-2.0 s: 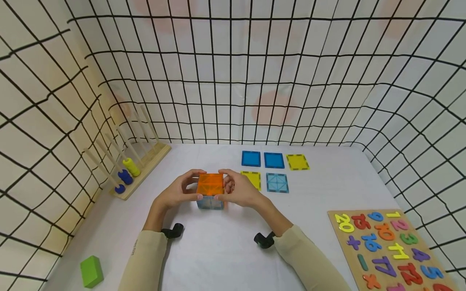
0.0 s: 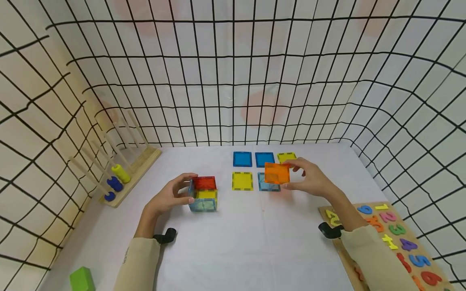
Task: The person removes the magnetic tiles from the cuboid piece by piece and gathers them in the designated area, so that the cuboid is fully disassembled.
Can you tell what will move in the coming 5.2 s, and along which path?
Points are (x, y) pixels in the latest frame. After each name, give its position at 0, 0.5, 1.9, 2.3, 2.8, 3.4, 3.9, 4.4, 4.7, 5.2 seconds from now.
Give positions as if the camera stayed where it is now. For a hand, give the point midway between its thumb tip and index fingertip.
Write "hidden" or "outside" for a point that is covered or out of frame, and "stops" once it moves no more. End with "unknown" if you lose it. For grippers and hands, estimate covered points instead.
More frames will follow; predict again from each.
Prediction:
orange square magnetic tile: (277, 173) (295, 179) stops
right hand: (286, 174) (303, 179) (302, 177) (284, 177) (246, 187) (215, 196) (208, 200) (201, 201) (200, 200) (210, 196)

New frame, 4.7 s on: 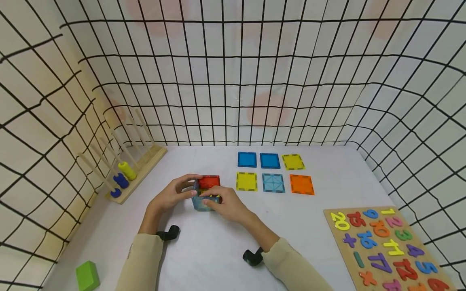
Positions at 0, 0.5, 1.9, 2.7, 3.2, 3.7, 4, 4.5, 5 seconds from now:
light blue square magnetic tile: (206, 204) (210, 202) (245, 203) (247, 210) stops
right hand: (205, 199) (215, 196) (255, 195) (256, 202) (255, 191) (238, 183) (227, 180) (219, 178) (213, 180)

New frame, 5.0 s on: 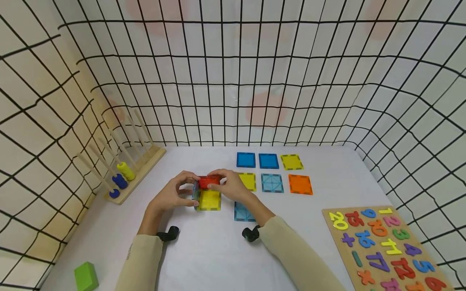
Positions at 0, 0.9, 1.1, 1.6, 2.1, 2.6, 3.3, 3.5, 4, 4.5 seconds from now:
red square magnetic tile: (209, 183) (211, 180) (213, 179) (224, 180) (247, 186) (268, 192) (275, 202) (276, 205) (277, 209) (277, 212)
right hand: (211, 180) (215, 176) (219, 175) (233, 174) (255, 178) (276, 183) (285, 193) (285, 196) (285, 203) (286, 205)

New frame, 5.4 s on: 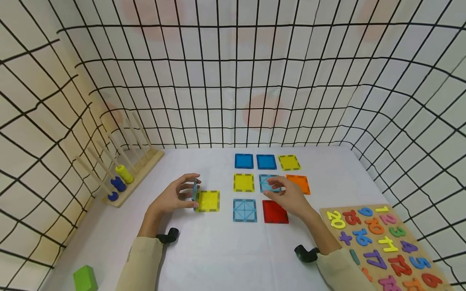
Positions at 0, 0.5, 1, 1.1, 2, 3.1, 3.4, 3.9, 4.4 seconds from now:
yellow square magnetic tile: (209, 201) (209, 200) (209, 198) (209, 198) (209, 198) (213, 193) (225, 191) (257, 192) (287, 198)
right hand: (268, 187) (244, 186) (225, 191) (222, 192) (211, 197) (216, 194) (228, 192) (258, 192) (288, 198)

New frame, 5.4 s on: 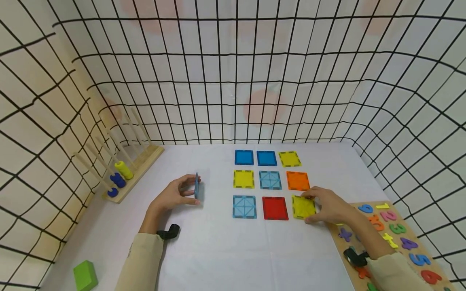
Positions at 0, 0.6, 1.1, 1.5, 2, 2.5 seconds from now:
light blue square magnetic tile: (197, 187) (203, 186) (219, 198) (234, 217) (248, 239) (247, 239)
left hand: (204, 190) (209, 189) (225, 200) (241, 218) (254, 240) (254, 240)

